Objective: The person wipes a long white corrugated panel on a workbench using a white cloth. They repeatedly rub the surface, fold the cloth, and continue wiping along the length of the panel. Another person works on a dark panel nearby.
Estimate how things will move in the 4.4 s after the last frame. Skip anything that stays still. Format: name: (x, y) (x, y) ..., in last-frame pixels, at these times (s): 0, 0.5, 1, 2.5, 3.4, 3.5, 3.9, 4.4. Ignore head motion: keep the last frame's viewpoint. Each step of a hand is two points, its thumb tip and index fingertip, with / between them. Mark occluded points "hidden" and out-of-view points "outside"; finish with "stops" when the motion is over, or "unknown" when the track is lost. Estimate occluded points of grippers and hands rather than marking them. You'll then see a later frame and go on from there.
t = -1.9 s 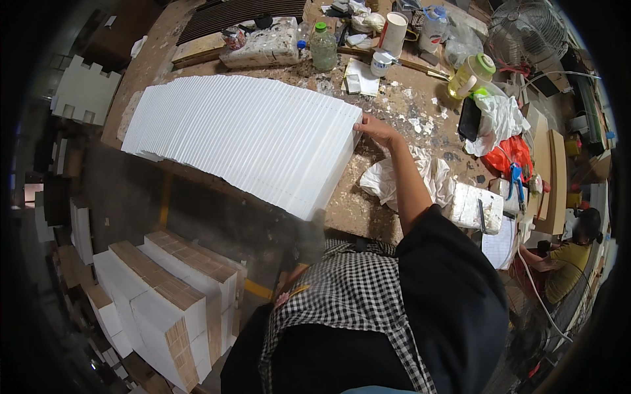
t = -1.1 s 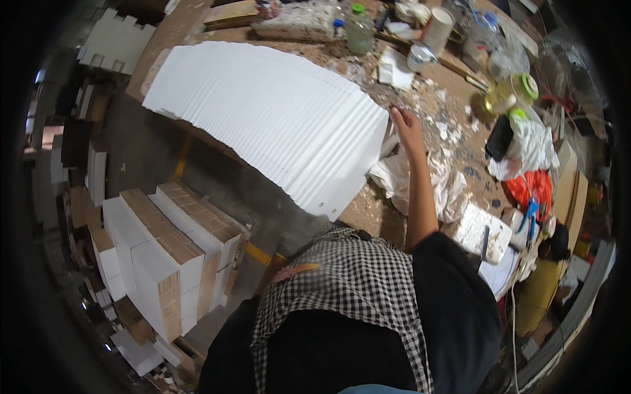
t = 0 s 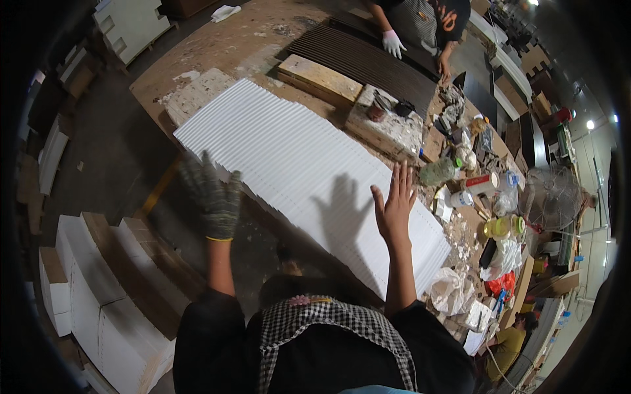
row of white boards: (311, 177) (311, 177) (311, 177) (279, 202) (288, 213) (299, 209) (289, 184) (298, 191)
left hand: (237, 173)/(202, 152) (201, 126)/(178, 116) (201, 128)/(185, 121) (186, 150)/(177, 146) (188, 175)/(181, 170) (192, 182)/(186, 176) (188, 177)/(184, 170) (217, 210)/(220, 196)
right hand: (372, 188)/(398, 164) (333, 180)/(355, 162) (328, 176)/(352, 160) (234, 88)/(237, 95) (246, 97)/(247, 99) (253, 98)/(254, 101) (245, 87)/(256, 97) (281, 113)/(289, 107)

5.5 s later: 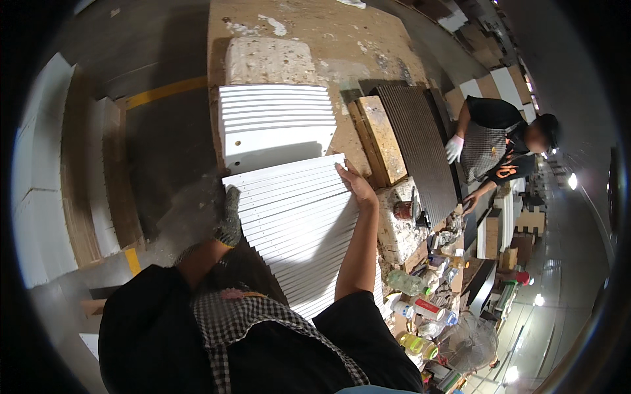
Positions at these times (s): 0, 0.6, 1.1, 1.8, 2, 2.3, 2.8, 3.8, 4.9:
row of white boards: (296, 217) (312, 229) (304, 238) (310, 258) (317, 252) (315, 252) (337, 276) stops
left hand: (228, 188)/(244, 181) (220, 144)/(210, 125) (220, 149)/(210, 129) (242, 143)/(234, 119) (243, 139)/(234, 114) (237, 145)/(228, 120) (244, 167)/(236, 136) (291, 159)/(291, 130) (298, 179)/(305, 149)
right hand: (337, 164)/(342, 160) (324, 138)/(336, 132) (320, 135)/(323, 127) (340, 141)/(330, 139) (353, 142)/(337, 139) (345, 142)/(329, 139) (346, 218)/(369, 212) (329, 270)/(348, 264) outside/(299, 383)

